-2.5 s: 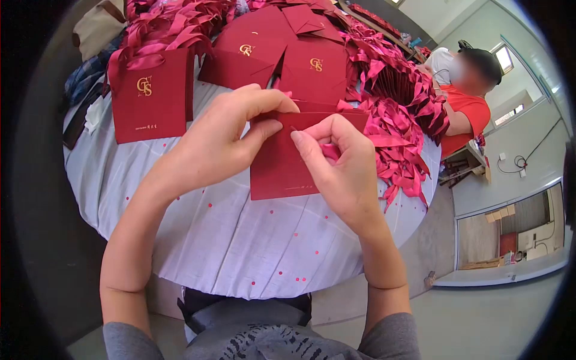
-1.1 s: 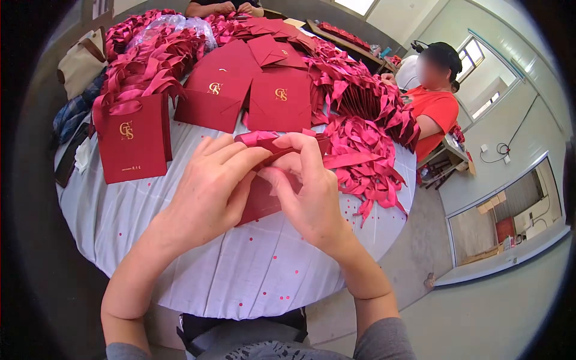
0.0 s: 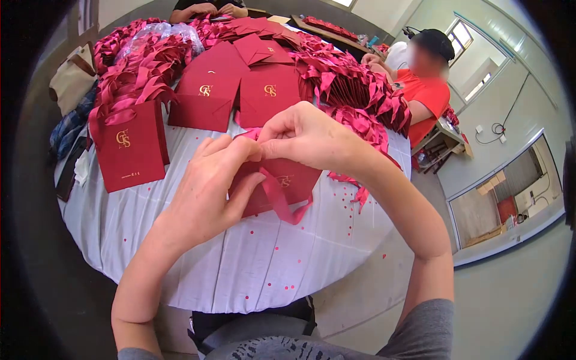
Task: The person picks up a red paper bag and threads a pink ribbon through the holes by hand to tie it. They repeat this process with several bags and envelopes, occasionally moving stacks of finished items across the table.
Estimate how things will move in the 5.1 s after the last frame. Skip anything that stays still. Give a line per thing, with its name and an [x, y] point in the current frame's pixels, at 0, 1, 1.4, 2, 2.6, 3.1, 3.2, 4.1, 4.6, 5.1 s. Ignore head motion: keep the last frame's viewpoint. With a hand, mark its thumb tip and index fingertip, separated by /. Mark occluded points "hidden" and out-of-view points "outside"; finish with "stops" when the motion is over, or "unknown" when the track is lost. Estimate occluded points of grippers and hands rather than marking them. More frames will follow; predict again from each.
red paper bag with gold logo: [277, 182] [283, 178] [282, 177] [286, 181] [277, 175] [266, 177] [264, 178] [269, 181] [280, 178] [278, 172]
pink satin ribbon: [277, 196] [270, 184] [273, 190] [323, 181] [302, 211] [280, 187] [280, 186] [279, 190] [321, 186] [292, 210]
left hand: [252, 176]/[256, 158] [253, 173]/[266, 155] [258, 162]/[256, 156] [266, 150]/[278, 139] [267, 145]/[279, 133] [253, 143]/[264, 135] [253, 145]/[264, 138] [261, 151]/[270, 143] [277, 165]/[281, 150] [283, 182]/[297, 161]
right hand: [264, 155]/[261, 157] [264, 61]/[264, 69] [287, 209]/[291, 202] [376, 203]/[382, 196] [355, 217]/[346, 156] [330, 167]/[308, 139] [328, 162]/[308, 133] [291, 162]/[296, 159] [300, 169]/[309, 172] [303, 169]/[313, 167]

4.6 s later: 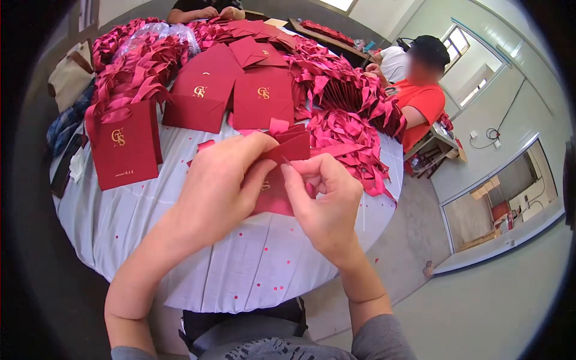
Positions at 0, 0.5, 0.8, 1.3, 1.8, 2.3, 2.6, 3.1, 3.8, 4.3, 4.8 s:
pink satin ribbon: [309, 187] [280, 211] [280, 208] [291, 201] [285, 193] [283, 151] [279, 160] [281, 182] [287, 184] [282, 181] [284, 154]
left hand: [265, 165]/[270, 151] [271, 182]/[285, 162] [261, 170]/[278, 145] [268, 180]/[278, 151] [269, 177]/[277, 161] [266, 175]/[273, 156] [264, 176]/[275, 152] [260, 173]/[273, 153] [289, 208]/[285, 156] [276, 188]/[287, 159] [272, 183]/[284, 165]
right hand: [289, 170]/[298, 173] [291, 170]/[302, 168] [287, 170]/[297, 147] [276, 160]/[280, 160] [271, 159]/[274, 157] [320, 109]/[314, 116] [279, 183]/[285, 187] [290, 183]/[282, 185] [300, 153]/[302, 150] [280, 164]/[285, 162] [289, 157]/[287, 151]

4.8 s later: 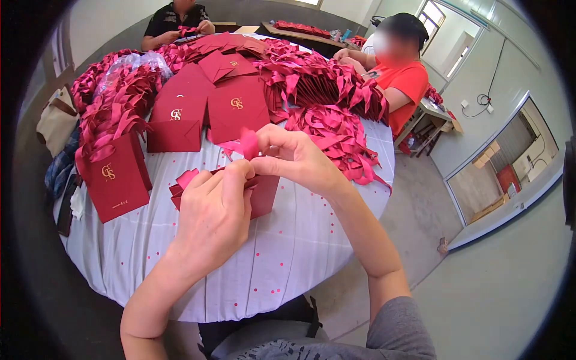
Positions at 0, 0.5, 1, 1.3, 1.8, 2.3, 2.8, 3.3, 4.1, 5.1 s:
red paper bag with gold logo: [241, 191] [229, 196] [224, 199] [224, 205] [224, 222] [230, 224] [230, 217] [232, 208] [239, 225] [235, 235]
pink satin ribbon: [248, 162] [235, 181] [228, 182] [227, 188] [221, 191] [222, 189] [228, 180] [226, 173] [230, 196] [225, 204]
left hand: [243, 192]/[247, 173] [218, 172]/[213, 150] [190, 156]/[186, 164] [195, 152]/[189, 151] [188, 158]/[182, 155] [203, 170]/[191, 164] [210, 175]/[198, 152] [205, 172]/[191, 147] [207, 176]/[220, 186] [165, 147]/[182, 138]
right hand: [256, 164]/[254, 158] [246, 147]/[246, 142] [250, 148]/[250, 144] [244, 154]/[251, 150] [238, 167]/[246, 165] [241, 164]/[248, 167] [246, 157]/[253, 158] [246, 158]/[236, 160] [257, 155]/[247, 162] [241, 158]/[236, 168]

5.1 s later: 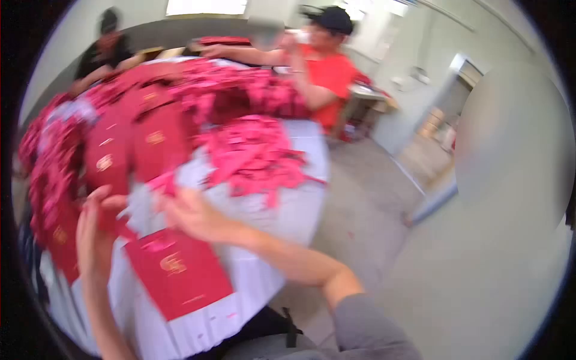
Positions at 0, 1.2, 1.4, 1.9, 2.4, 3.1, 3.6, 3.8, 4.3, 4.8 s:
red paper bag with gold logo: [176, 272] [137, 252] [64, 231] [68, 244] [71, 242] [81, 255] [82, 257] [82, 259] [80, 277] [84, 285]
pink satin ribbon: [158, 244] [118, 219] [55, 205] [55, 220] [57, 218] [59, 228] [61, 235] [62, 238] [53, 251] [58, 264]
left hand: [94, 202]/[108, 189] [87, 225]/[89, 201] [37, 216]/[36, 195] unknown
right hand: [159, 196]/[159, 206] [188, 162]/[175, 171] [185, 168]/[171, 177] [182, 172]/[172, 183] [167, 194]/[162, 201] [51, 231]/[49, 224] [54, 234]/[53, 229] [53, 241]/[50, 236] [57, 264]/[49, 259] [59, 281]/[61, 278]

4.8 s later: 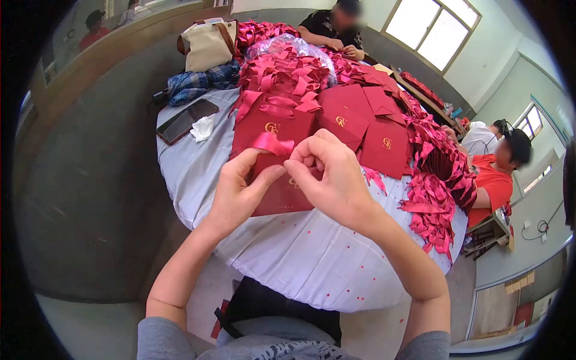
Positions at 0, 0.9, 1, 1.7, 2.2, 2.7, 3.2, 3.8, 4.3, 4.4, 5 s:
red paper bag with gold logo: [284, 183] [274, 187] [275, 187] [280, 193] [262, 149] [272, 152] stops
pink satin ribbon: [279, 148] [252, 154] [250, 158] [246, 152] [261, 122] [268, 124] stops
red paper bag with gold logo: [338, 139] [338, 139] [338, 139] [338, 139] [338, 139] [336, 139] [380, 182] [398, 216] [392, 212] [396, 205] [397, 197]
left hand: [283, 171]/[281, 157] [283, 175]/[275, 168] [285, 176]/[278, 164] [277, 176]/[269, 157] [255, 108]/[239, 103] [271, 139]/[263, 110] [360, 171]/[384, 145] [375, 195]/[392, 191] [375, 190]/[388, 187] [376, 188]/[388, 185] [378, 178]/[389, 174]
right hand: [295, 163]/[302, 165] [273, 166]/[286, 162] [277, 163]/[287, 162] [282, 145]/[280, 148] [362, 104]/[359, 108] [345, 145]/[357, 136] [391, 210]/[399, 203] [412, 224]/[424, 208] [419, 212]/[423, 194] [427, 201]/[427, 189] [408, 208]/[410, 207]

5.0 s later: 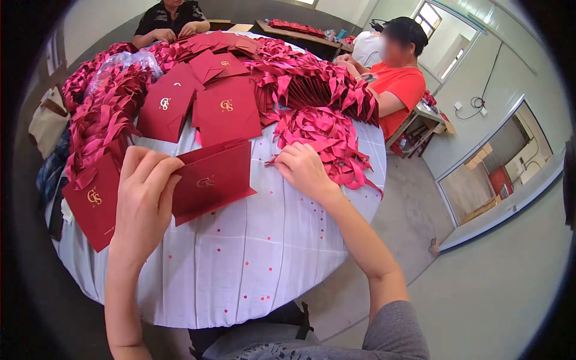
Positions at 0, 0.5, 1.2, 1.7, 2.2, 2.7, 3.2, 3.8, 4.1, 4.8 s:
red paper bag with gold logo: [209, 182] [190, 183] [185, 195] [191, 197] [190, 198] [193, 194] [194, 191] [194, 205] [205, 212] [210, 212]
pink satin ribbon: [281, 160] [213, 187] [192, 185] [200, 184] [202, 186] [205, 193] [205, 197] [207, 205] [218, 213] [223, 216]
left hand: [171, 176]/[176, 165] [159, 173]/[166, 157] [158, 175]/[166, 168] [160, 177]/[169, 170] [161, 178]/[171, 169] [167, 191]/[172, 175] [171, 195]/[172, 179] [181, 199]/[169, 177] [190, 209]/[182, 193] [193, 205]/[182, 197]
right hand: [279, 165]/[281, 161] [203, 165]/[200, 165] [179, 178]/[185, 184] [184, 178]/[191, 185] [183, 181]/[190, 188] [184, 187]/[196, 195] [184, 183]/[193, 190] [182, 181]/[188, 178] [190, 185]/[198, 182] [187, 186]/[196, 188]

